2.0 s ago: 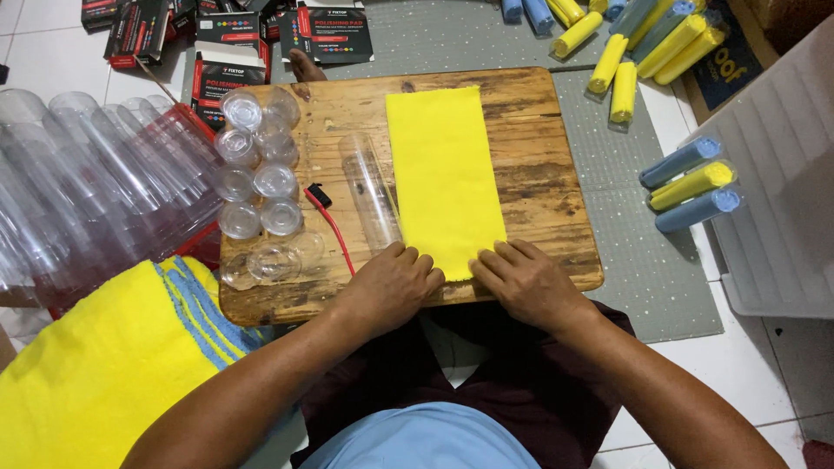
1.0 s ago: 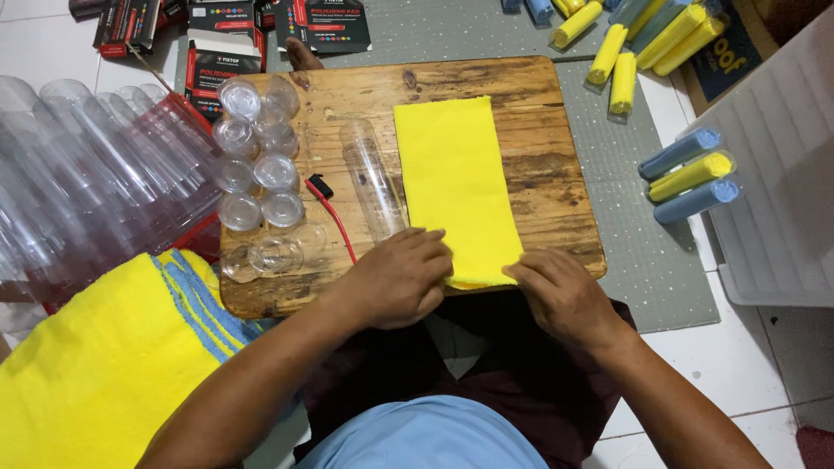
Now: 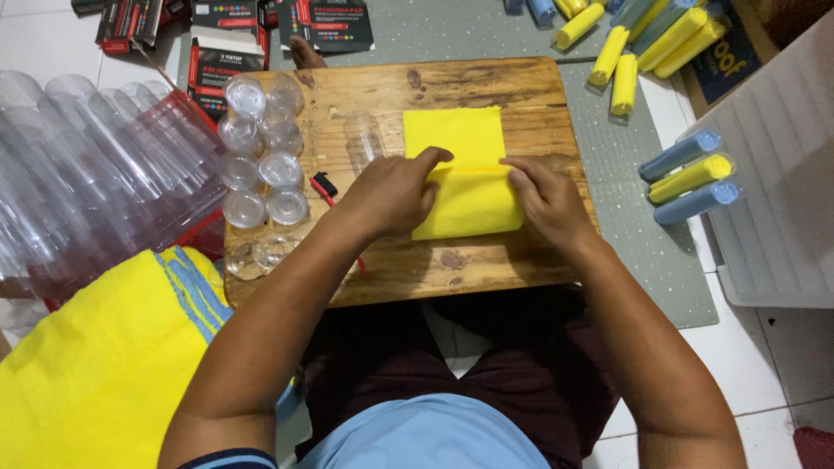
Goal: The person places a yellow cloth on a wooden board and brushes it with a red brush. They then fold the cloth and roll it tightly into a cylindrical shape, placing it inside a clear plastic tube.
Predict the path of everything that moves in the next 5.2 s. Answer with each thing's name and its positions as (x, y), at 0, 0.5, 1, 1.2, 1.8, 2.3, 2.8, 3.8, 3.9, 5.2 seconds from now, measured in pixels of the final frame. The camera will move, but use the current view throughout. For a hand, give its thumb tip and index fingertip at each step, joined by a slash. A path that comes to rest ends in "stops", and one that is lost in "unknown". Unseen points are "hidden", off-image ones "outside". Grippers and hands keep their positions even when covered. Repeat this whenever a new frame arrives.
yellow cloth: (460, 175) (457, 165) (455, 164) (456, 163) (456, 165) (460, 167) (462, 166) (462, 193) stops
left hand: (434, 189)/(442, 159) (457, 194)/(461, 171) (462, 219)/(458, 179) (462, 223)/(457, 175) (492, 225)/(477, 175) (504, 244)/(479, 186) (505, 243)/(478, 187) (424, 205)/(431, 201) (419, 210)/(424, 201) (446, 234)/(440, 201)
right hand: (515, 170)/(501, 160) (494, 162)/(492, 153) (456, 201)/(458, 169) (458, 206)/(465, 172) (469, 211)/(464, 175) (478, 136)/(479, 116) (453, 134)/(459, 116) (472, 225)/(461, 200) (468, 237)/(463, 203) (469, 230)/(486, 182)

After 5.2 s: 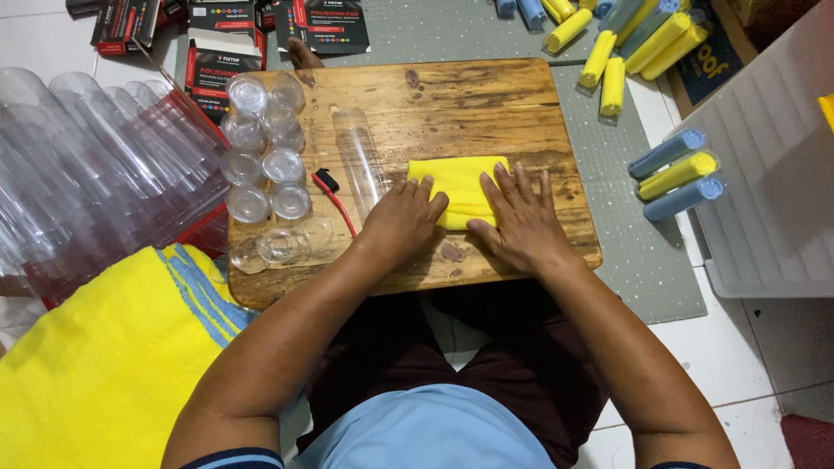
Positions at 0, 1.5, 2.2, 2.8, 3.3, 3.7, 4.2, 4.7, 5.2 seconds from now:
yellow cloth: (459, 193) (457, 182) (457, 179) (457, 178) (456, 173) (454, 182) stops
left hand: (444, 230)/(438, 199) (437, 201)/(430, 194) (431, 194)/(429, 193) (435, 198)/(431, 194) (431, 190)/(430, 184) (429, 196)/(426, 195) (436, 207)/(436, 177) (430, 192)/(431, 188) (440, 198)/(435, 185)
right hand: (467, 226)/(482, 179) (476, 187)/(485, 185) (452, 215)/(449, 193) (448, 210)/(454, 188) (451, 195)/(453, 179) (456, 201)/(455, 186) (449, 180)/(457, 180) (455, 175)/(461, 173) (450, 205)/(450, 176)

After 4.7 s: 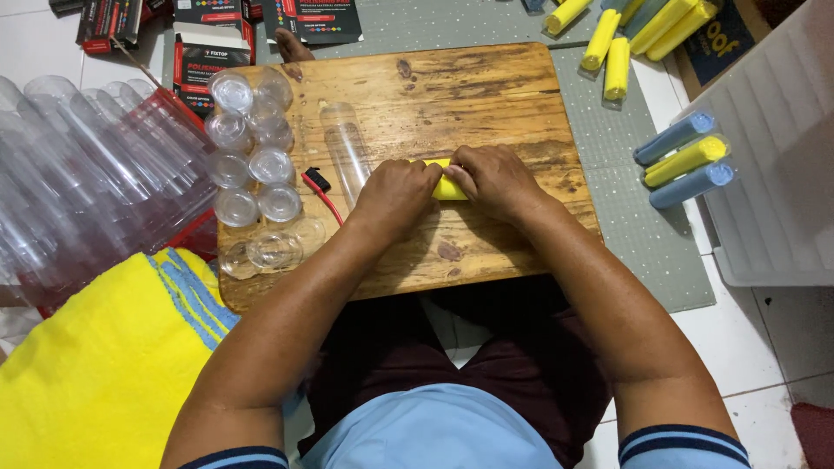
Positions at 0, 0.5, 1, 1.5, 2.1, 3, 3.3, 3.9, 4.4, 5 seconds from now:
yellow cloth: (451, 180) (452, 177) (450, 172) (449, 172) (447, 178) (456, 205) (458, 201) (463, 203) (454, 207) (454, 186)
clear plastic tube: (349, 162) (349, 162) (349, 162) (349, 162) (349, 162) (349, 162) (349, 162) (363, 150) (388, 118) (375, 120)
left hand: (426, 188)/(428, 184) (437, 194)/(432, 180) (436, 181)/(428, 165) (437, 166)/(432, 165) (434, 189)/(429, 156) (431, 222)/(433, 201) (430, 208)/(427, 197) (387, 169)/(335, 116) (386, 119)/(401, 109) (379, 132)/(379, 116)
right hand: (452, 170)/(458, 168) (447, 201)/(447, 171) (444, 186)/(450, 167) (445, 163)/(454, 166) (444, 173)/(452, 162) (449, 221)/(446, 194) (443, 223)/(434, 197) (453, 217)/(433, 193) (448, 223)/(438, 193) (445, 197)/(441, 164)

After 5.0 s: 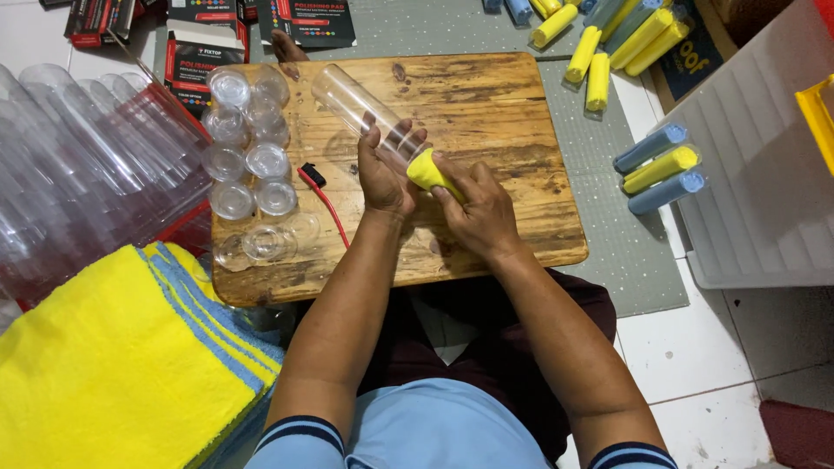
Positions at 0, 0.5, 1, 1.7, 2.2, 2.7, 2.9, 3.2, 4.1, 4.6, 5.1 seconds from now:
yellow cloth: (446, 181) (441, 180) (438, 178) (432, 179) (425, 171) (418, 176) (424, 178) (429, 179) (415, 163) (412, 155) (404, 150)
clear plastic tube: (370, 119) (371, 128) (367, 126) (353, 107) (358, 103) (355, 102) (366, 101) (385, 104) (374, 111) stops
left hand: (375, 129)/(374, 114) (373, 129)/(378, 122) (371, 123)/(361, 120) (368, 129)/(360, 110) (370, 121)/(372, 108) (364, 121)/(369, 109) (375, 121)/(379, 109) (392, 122)/(396, 111) (380, 122)/(399, 120) (386, 122)/(405, 129) (382, 122)/(398, 128)
right hand: (437, 191)/(434, 160) (439, 194)/(426, 171) (432, 187)/(423, 161) (420, 189)/(430, 159) (413, 185)/(432, 162) (417, 200)/(430, 168) (429, 194)/(434, 174) (430, 192)/(444, 175) (438, 189)/(439, 176) (431, 195)/(439, 168) (441, 186)/(440, 170)

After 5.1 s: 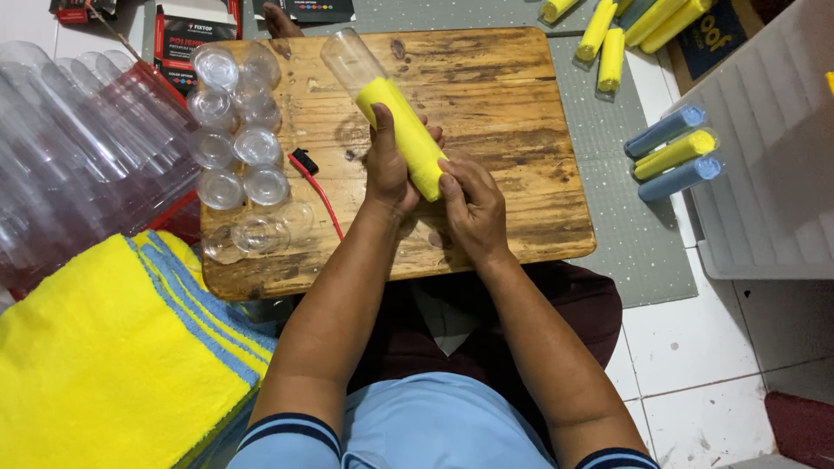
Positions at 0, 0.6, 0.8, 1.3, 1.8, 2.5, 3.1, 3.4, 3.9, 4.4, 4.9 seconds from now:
yellow cloth: (404, 138) (409, 136) (421, 132) (402, 141) (412, 139) (418, 134) (403, 136) (408, 136) (417, 129) (418, 136) (436, 131)
clear plastic tube: (374, 95) (382, 99) (400, 101) (383, 111) (390, 112) (403, 113) (391, 112) (398, 114) (412, 114) (416, 121) (434, 120)
left hand: (381, 107)/(398, 113) (382, 106)/(426, 119) (405, 109)/(438, 128) (398, 121)/(422, 120) (395, 109)/(427, 122) (404, 108)/(430, 120) (372, 106)/(421, 113) (372, 105)/(427, 120) (394, 109)/(443, 132) (394, 117)/(442, 115) (418, 123)/(456, 128)
right hand: (443, 178)/(443, 160) (436, 192)/(443, 168) (447, 188)/(452, 164) (418, 203)/(433, 176) (444, 194)/(450, 173) (444, 193)/(446, 184) (427, 204)/(431, 190) (430, 198)/(425, 192) (443, 193)/(439, 184) (434, 202)/(442, 169) (457, 193)/(456, 162)

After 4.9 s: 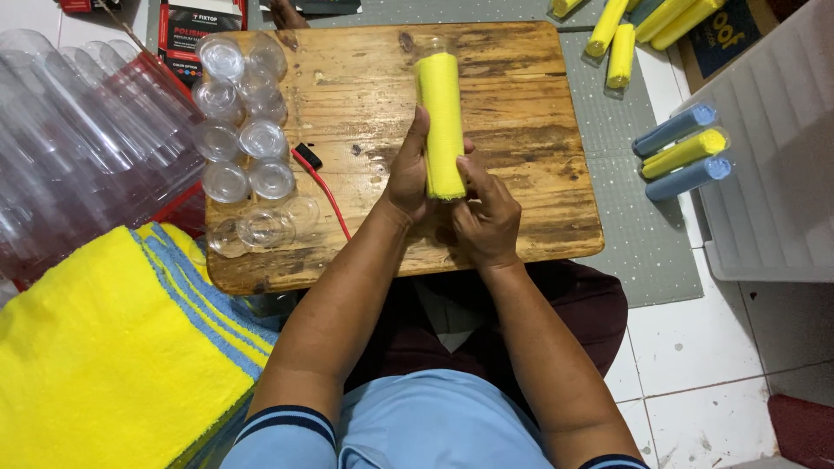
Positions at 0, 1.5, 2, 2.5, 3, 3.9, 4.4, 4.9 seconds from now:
yellow cloth: (442, 126) (472, 142) (446, 152) (455, 148) (444, 150) (448, 161) (450, 149) (441, 155)
clear plastic tube: (440, 115) (469, 144) (446, 152) (455, 149) (445, 149) (448, 161) (448, 153) (441, 157)
clear round plastic lid: (301, 212) (301, 212) (301, 212) (301, 212) (312, 207) (406, 114) (507, 112) (504, 127)
left hand: (423, 117)/(462, 123) (432, 128)/(432, 105) (474, 184)/(436, 128) (475, 182)/(425, 124) (451, 204)/(403, 130) (470, 193)/(429, 139) (462, 185)/(427, 132) (458, 188)/(424, 138)
right hand: (462, 189)/(462, 157) (496, 107)/(477, 92) (451, 101)/(449, 88) (309, 226)/(308, 222) (336, 217)/(336, 211) (422, 120)/(420, 120) (523, 87)/(519, 86) (511, 95)/(499, 92)

